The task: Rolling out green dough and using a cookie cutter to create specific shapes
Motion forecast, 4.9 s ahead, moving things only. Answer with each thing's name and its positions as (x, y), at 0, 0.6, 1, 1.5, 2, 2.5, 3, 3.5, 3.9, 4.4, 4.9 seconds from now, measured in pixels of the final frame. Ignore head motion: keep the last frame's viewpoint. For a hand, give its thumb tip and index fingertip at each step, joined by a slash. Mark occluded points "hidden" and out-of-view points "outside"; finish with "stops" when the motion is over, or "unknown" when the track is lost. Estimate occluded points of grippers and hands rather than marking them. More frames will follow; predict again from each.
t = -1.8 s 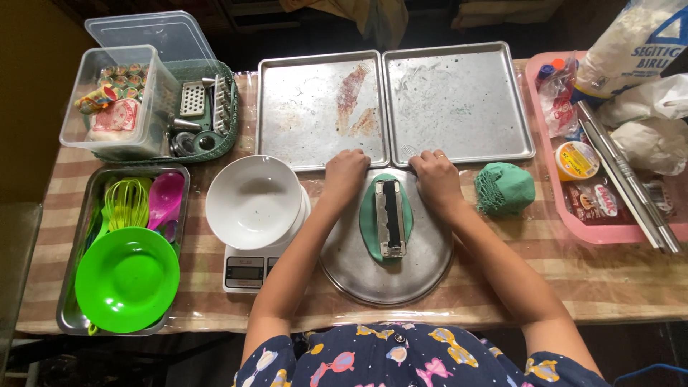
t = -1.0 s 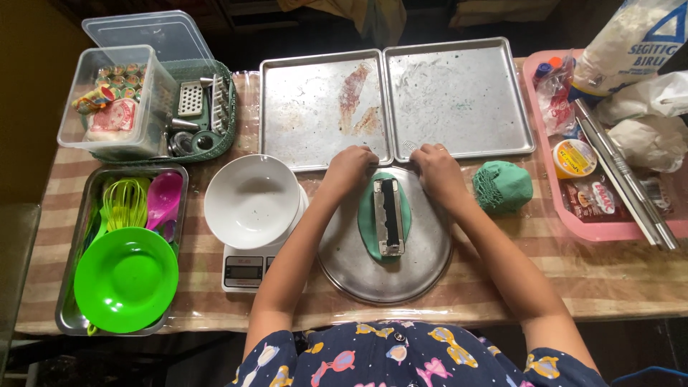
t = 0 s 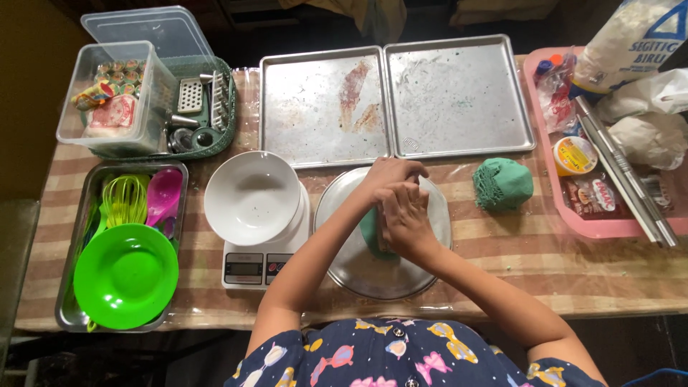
strip of green dough: hidden hidden hidden hidden hidden hidden hidden hidden hidden (419, 161) (470, 195)
left hand: (416, 176)/(426, 177) (416, 185)/(422, 176) (407, 173)/(421, 175) (424, 177)/(433, 177) (417, 183)/(420, 179) (417, 184)/(424, 178) (420, 177)/(423, 170) (416, 175)/(424, 170) (416, 172)/(424, 169) (412, 168)/(429, 146) (408, 171)/(421, 164)
right hand: (380, 212)/(378, 198) (382, 215)/(383, 206) (407, 233)/(414, 222) (402, 237)/(414, 227) (412, 251)/(418, 196) (408, 237)/(409, 196) (409, 232)/(416, 208) (405, 223)/(415, 203) (414, 205)/(419, 197) (428, 170)/(434, 157) (448, 203)/(437, 198)

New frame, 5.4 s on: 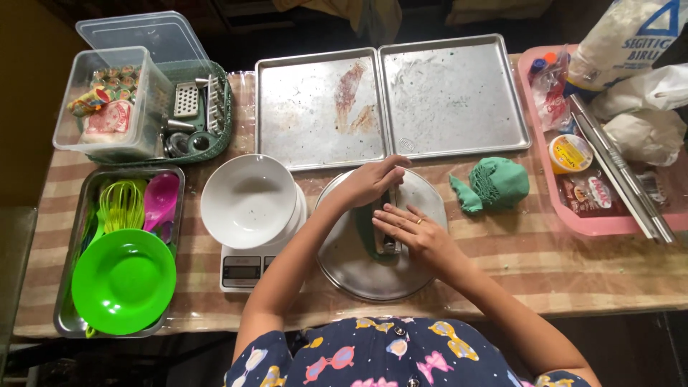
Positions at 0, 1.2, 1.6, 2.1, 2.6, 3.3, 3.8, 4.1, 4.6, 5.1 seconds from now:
clump of green dough: (364, 220) (361, 217) (366, 227) (366, 225) (367, 230) (368, 238) (359, 239) (336, 216) (444, 194) (471, 198)
left hand: (402, 169)/(411, 164) (415, 167)/(417, 169) (363, 211)/(374, 170) (366, 249)/(375, 179) (375, 262)/(375, 182) (381, 263)/(377, 189) (368, 249)/(378, 207) (356, 218)/(353, 193) (460, 194)/(448, 179) (466, 180)/(461, 140)
right hand: (407, 229)/(373, 222) (399, 232)/(376, 224) (403, 235)/(375, 226) (405, 236)/(375, 225) (403, 236)/(374, 226) (406, 236)/(375, 225) (407, 239)/(377, 227) (405, 239)/(376, 228) (452, 150)/(420, 155) (513, 152)/(476, 184)

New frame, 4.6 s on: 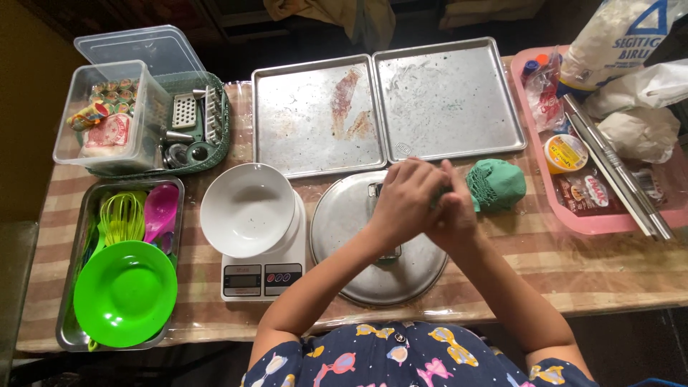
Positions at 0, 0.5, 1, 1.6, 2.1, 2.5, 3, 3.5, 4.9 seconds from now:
metal cookie cutter with black handle: (385, 231) (385, 231) (387, 224) (386, 223) (388, 223) (388, 223) (388, 223) (387, 223) (384, 217)
clump of green dough: (441, 196) (468, 199) (467, 197) stops
left hand: (457, 195)/(444, 181) (462, 181)/(456, 143) (404, 176)/(422, 159) (404, 175)/(423, 164) (405, 174)/(423, 167) (406, 174)/(423, 167) (405, 173)/(421, 167) (405, 176)/(421, 169) (379, 283)/(375, 226)
right hand: (447, 153)/(415, 158) (508, 153)/(473, 185) (438, 203)/(430, 177) (365, 258)/(400, 202) (395, 267)/(408, 219) (395, 272)/(408, 229) (399, 276)/(412, 227) (466, 201)/(464, 193) (404, 241)/(372, 228)

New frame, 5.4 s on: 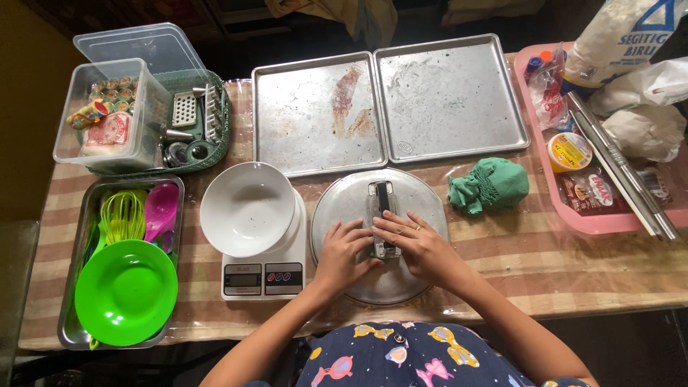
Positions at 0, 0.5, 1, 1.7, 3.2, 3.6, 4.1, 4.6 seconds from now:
metal cookie cutter with black handle: (384, 218) (384, 219) (384, 219) (385, 218) (387, 236) (389, 231) stops
small scrap of green dough: (370, 252) (371, 253) (373, 254) (367, 241) (421, 196) hidden hidden hidden
left hand: (381, 262)/(375, 242) (372, 258)/(369, 246) (379, 276)/(375, 235) (371, 247)/(372, 231) (418, 205)/(419, 177) (415, 171)/(433, 161) (400, 180)/(422, 167) (402, 183)/(418, 171)
right hand: (404, 247)/(373, 232) (405, 248)/(372, 231) (407, 250)/(372, 231) (407, 251)/(372, 232) (417, 203)/(416, 189) (468, 195)/(465, 186) (405, 233)/(398, 212) (403, 222)/(400, 204)

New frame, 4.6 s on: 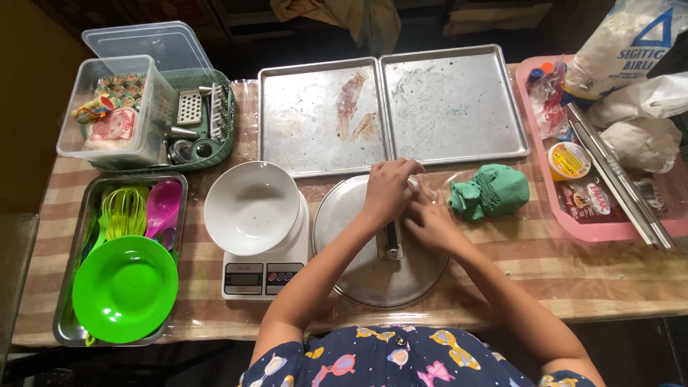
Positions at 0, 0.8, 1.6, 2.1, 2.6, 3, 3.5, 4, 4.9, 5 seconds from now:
right hand: (404, 224)/(401, 207) (405, 222)/(404, 212) (406, 209)/(403, 199) (410, 237)/(403, 220) (406, 243)/(402, 227) (403, 235)/(402, 227) (405, 236)/(402, 223) (403, 227)/(404, 220) (410, 239)/(406, 233) (408, 244)/(404, 239)

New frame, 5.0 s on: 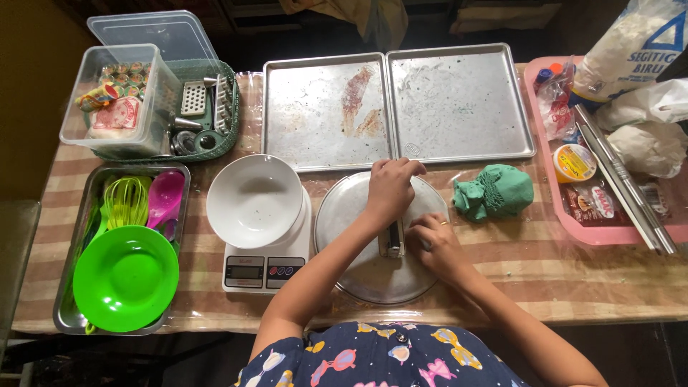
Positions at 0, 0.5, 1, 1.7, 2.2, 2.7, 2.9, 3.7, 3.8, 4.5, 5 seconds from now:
metal cookie cutter with black handle: (391, 228) (392, 227) (391, 227) (391, 228) (387, 220) (389, 220) (400, 210) (430, 204) (429, 205) (411, 227) (418, 230)
left hand: (404, 178)/(424, 175) (403, 178)/(423, 174) (403, 179)/(423, 174) (402, 179)/(423, 176) (374, 184)/(378, 169) (366, 213)/(368, 182) (365, 213)/(367, 182) (393, 164)/(411, 157) (394, 170)/(410, 158) (409, 191)/(417, 183) (413, 191)/(421, 182)
right hand: (410, 243)/(405, 238) (406, 252)/(404, 245) (439, 247)/(425, 234) (466, 200)/(459, 200) (398, 206)/(395, 180) (381, 204)/(379, 178) (392, 187)/(391, 158) (428, 185)/(420, 157) (428, 187)/(420, 157) (449, 205)/(442, 172) (448, 217)/(428, 208)

